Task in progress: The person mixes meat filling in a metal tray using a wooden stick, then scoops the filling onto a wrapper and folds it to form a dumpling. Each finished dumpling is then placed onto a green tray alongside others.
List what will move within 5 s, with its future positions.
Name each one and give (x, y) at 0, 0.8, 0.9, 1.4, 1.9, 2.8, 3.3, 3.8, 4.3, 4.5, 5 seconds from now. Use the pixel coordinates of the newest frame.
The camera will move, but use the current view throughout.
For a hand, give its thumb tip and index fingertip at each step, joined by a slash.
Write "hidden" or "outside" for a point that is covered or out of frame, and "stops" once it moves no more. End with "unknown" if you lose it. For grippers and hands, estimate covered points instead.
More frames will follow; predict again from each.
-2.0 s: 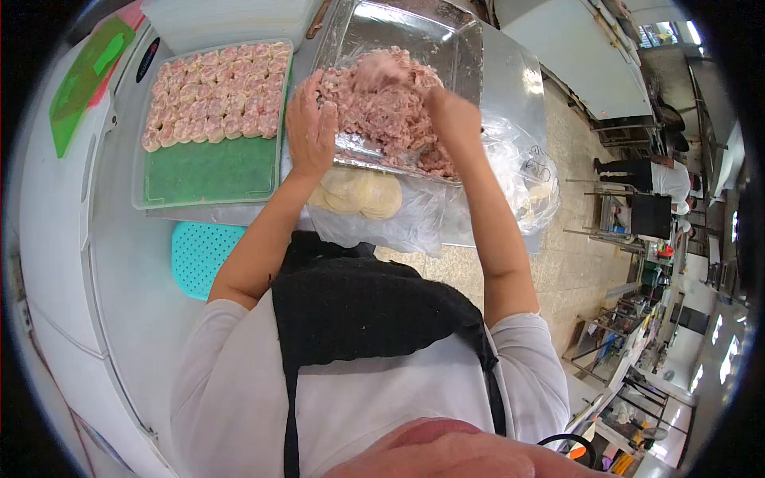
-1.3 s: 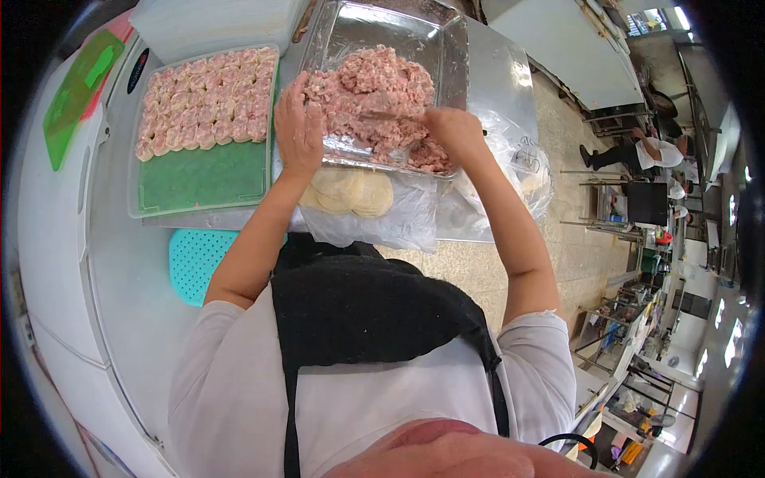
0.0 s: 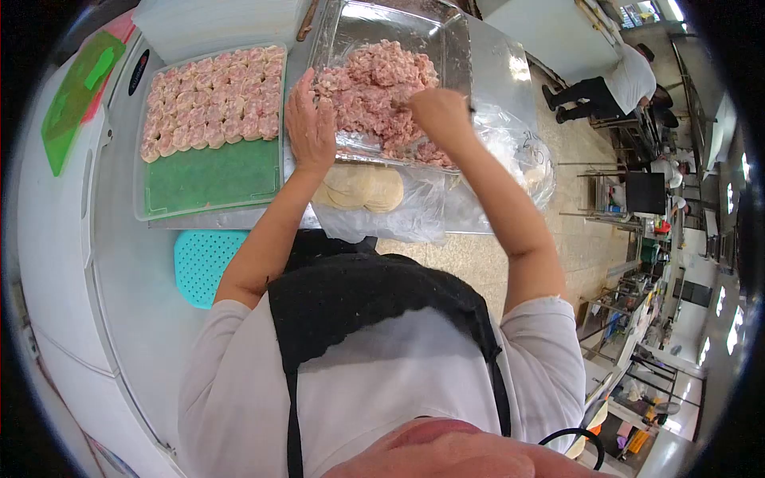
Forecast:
wooden mixing stick: (409, 108) (455, 164) (439, 160) (434, 132) (428, 104) (466, 97) (432, 101) (463, 96) (406, 109) (408, 85) (435, 63)
rectangular metal tray: hidden (409, 85) (411, 86) (414, 90) (418, 93) (395, 85) (404, 72) (405, 67) (400, 67) (400, 66) (394, 76)
pink minced meat filling: (378, 98) (391, 103) (394, 102) (395, 102) (397, 104) (386, 103) stops
right hand: (420, 100)/(424, 105) (465, 169)/(467, 173) (444, 162)/(448, 164) (426, 111)/(427, 112) (439, 107)/(438, 106) (475, 93)/(488, 95) (426, 101)/(431, 98) (462, 97)/(471, 93) (415, 107)/(418, 113) (417, 84)/(416, 95) (450, 64)/(461, 68)

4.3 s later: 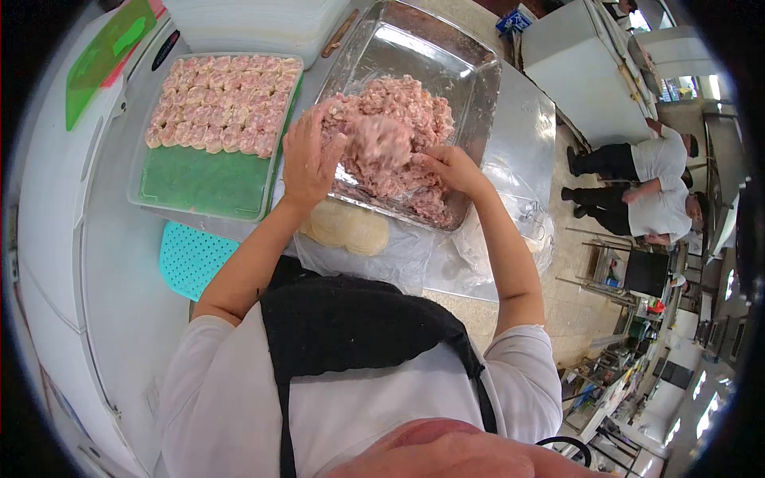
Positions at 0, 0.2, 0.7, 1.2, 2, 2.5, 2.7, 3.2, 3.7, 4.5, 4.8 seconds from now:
wooden mixing stick: (409, 157) (419, 130) (450, 114) (452, 161) (454, 149) (410, 170) (370, 164) (396, 154) (371, 179) (445, 182) (458, 187)
rectangular metal tray: (406, 114) (407, 113) (397, 123) (392, 125) (407, 131) (400, 132) (399, 131) (404, 133) stops
left hand: (344, 133)/(329, 98) (344, 133)/(328, 99) (343, 134)/(327, 100) (340, 135)/(328, 101) (309, 134)/(306, 99) (296, 134)/(300, 96) (297, 133)/(299, 96) (306, 130)/(307, 97) (308, 134)/(307, 98) (325, 134)/(320, 100) (328, 133)/(321, 99)
right hand: (418, 157)/(421, 163) (428, 131)/(425, 142) (465, 119)/(478, 124) (460, 162)/(471, 167) (464, 146)/(469, 148) (423, 179)/(425, 180) (381, 164)/(383, 165) (407, 157)/(411, 159) (378, 191)/(378, 188) (452, 188)/(460, 192) (474, 191)/(477, 192)

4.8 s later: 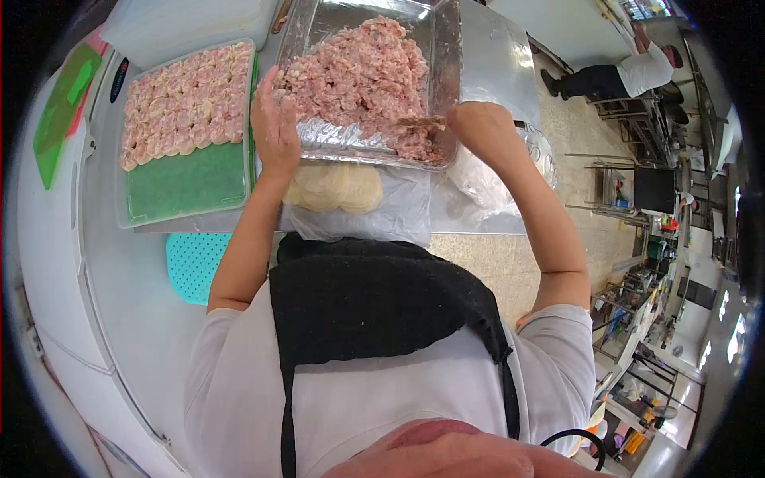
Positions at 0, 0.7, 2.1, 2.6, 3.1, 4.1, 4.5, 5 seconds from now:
wooden mixing stick: (440, 119) (445, 118) (461, 129) (490, 103) (442, 75) (443, 79) (435, 120) (410, 103)
rectangular metal tray: (371, 75) (379, 78) (378, 75) (388, 64) (381, 61) (376, 58) (378, 55) (377, 62)
pink minced meat filling: (361, 84) (366, 83) (373, 89) (402, 88) (379, 86) (374, 82) (374, 81) (365, 83)
left hand: (288, 95)/(275, 67) (293, 90)/(276, 65) (330, 97)/(313, 68) (331, 97)/(314, 67) (329, 96)/(312, 67) (331, 98)/(306, 69) (327, 96)/(308, 68) (318, 94)/(304, 65)
right hand: (458, 120)/(461, 122) (456, 112)/(459, 116) (474, 139)/(472, 128) (496, 65)/(481, 97) (429, 34)/(423, 75) (436, 38)/(436, 84) (430, 78)/(427, 109) (409, 67)/(400, 99)

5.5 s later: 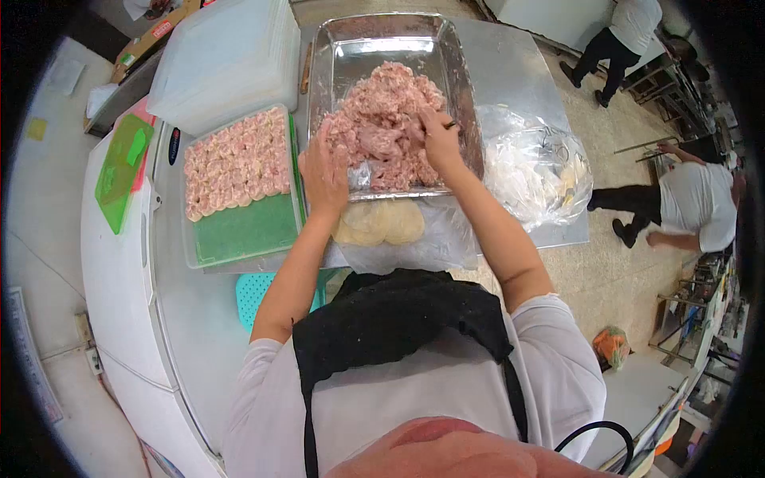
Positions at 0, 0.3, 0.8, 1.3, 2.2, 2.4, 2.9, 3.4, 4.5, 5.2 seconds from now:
wooden mixing stick: (430, 129) (426, 101) (430, 132) (402, 91) (455, 137) (444, 83) (461, 94) (464, 142) (362, 104) (394, 110)
rectangular metal tray: (390, 105) (391, 104) (391, 106) (393, 103) (393, 109) (394, 106) (389, 102) (391, 111) (382, 116) (382, 119)
pink minced meat filling: (385, 125) (386, 127) (385, 129) (388, 130) (396, 134) (400, 133) (395, 127) (396, 134) (383, 139) (377, 144)
left hand: (342, 144)/(329, 121) (343, 144)/(327, 118) (343, 146)/(329, 123) (347, 145)/(330, 121) (350, 146)/(337, 123) (350, 144)/(334, 123) (345, 142)/(333, 121) (351, 144)/(338, 123) (309, 155)/(295, 128) (321, 152)/(304, 126)
right hand: (422, 101)/(422, 132) (411, 62)/(411, 102) (418, 98)/(422, 133) (392, 54)/(395, 87) (452, 99)/(454, 132) (423, 48)/(433, 86) (444, 58)/(453, 93) (451, 108)/(457, 139) (344, 76)/(348, 99) (378, 80)/(381, 105)

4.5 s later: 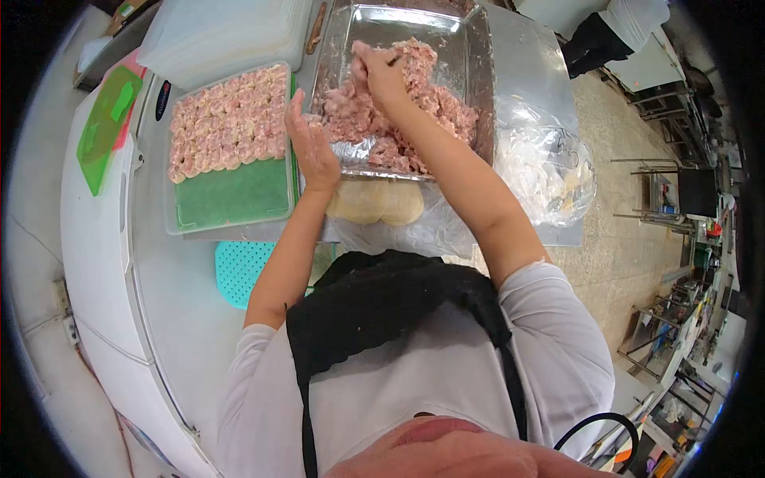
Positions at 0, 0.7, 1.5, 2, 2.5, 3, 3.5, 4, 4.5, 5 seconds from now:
wooden mixing stick: (377, 72) (412, 84) (449, 88) (459, 89) (448, 88) (492, 175) (494, 173) (473, 86) (491, 104) (493, 109)
rectangular metal tray: (402, 88) (401, 92) (400, 88) (404, 85) (408, 83) (410, 85) (420, 74) (407, 70) (400, 76) (400, 74)
pink minced meat filling: (394, 112) (389, 117) (397, 113) (402, 121) (409, 124) (415, 126) (420, 110) (415, 106) (413, 113) (413, 113)
left hand: (314, 120)/(300, 89) (328, 118)/(311, 88) (339, 114)/(319, 87) (341, 112)/(323, 86) (351, 109)/(327, 87) (354, 116)/(328, 93) (360, 119)/(341, 92) (368, 114)/(344, 90) (360, 106)/(338, 83) (354, 104)/(334, 82)
right hand: (362, 40)/(362, 65) (400, 49)/(399, 76) (427, 52)/(439, 84) (449, 56)/(451, 83) (438, 64)/(445, 93) (485, 151)/(483, 176) (491, 153)/(480, 165) (468, 60)/(465, 85) (483, 66)/(474, 95) (480, 74)/(482, 105)

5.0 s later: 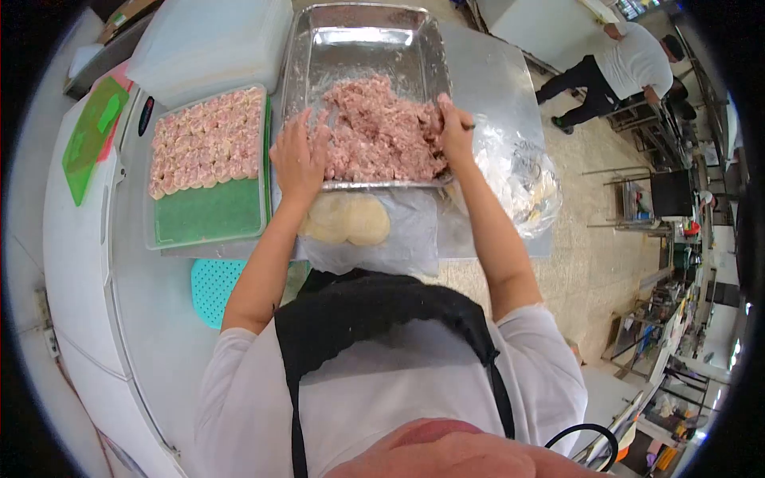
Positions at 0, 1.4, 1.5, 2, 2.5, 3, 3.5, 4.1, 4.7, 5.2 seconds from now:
wooden mixing stick: (454, 127) (431, 123) (436, 103) (432, 81) (414, 123) (426, 129) (400, 97) (404, 84) (378, 134) (403, 111)
rectangular metal tray: (366, 97) (364, 97) (365, 96) (368, 95) (362, 95) (356, 94) (355, 96) (359, 93) (347, 91) (352, 95)
pink minced meat filling: (378, 134) (375, 135) (377, 135) (375, 133) (360, 132) (361, 134) (355, 134) (371, 137) (357, 138) (356, 143)
right hand: (442, 94)/(444, 124) (414, 98)/(422, 124) (418, 68)/(427, 103) (414, 45)/(423, 84) (399, 94)/(406, 125) (418, 91)/(420, 124) (399, 51)/(403, 88) (427, 45)/(418, 64) (363, 108)/(380, 135) (395, 73)/(401, 99)

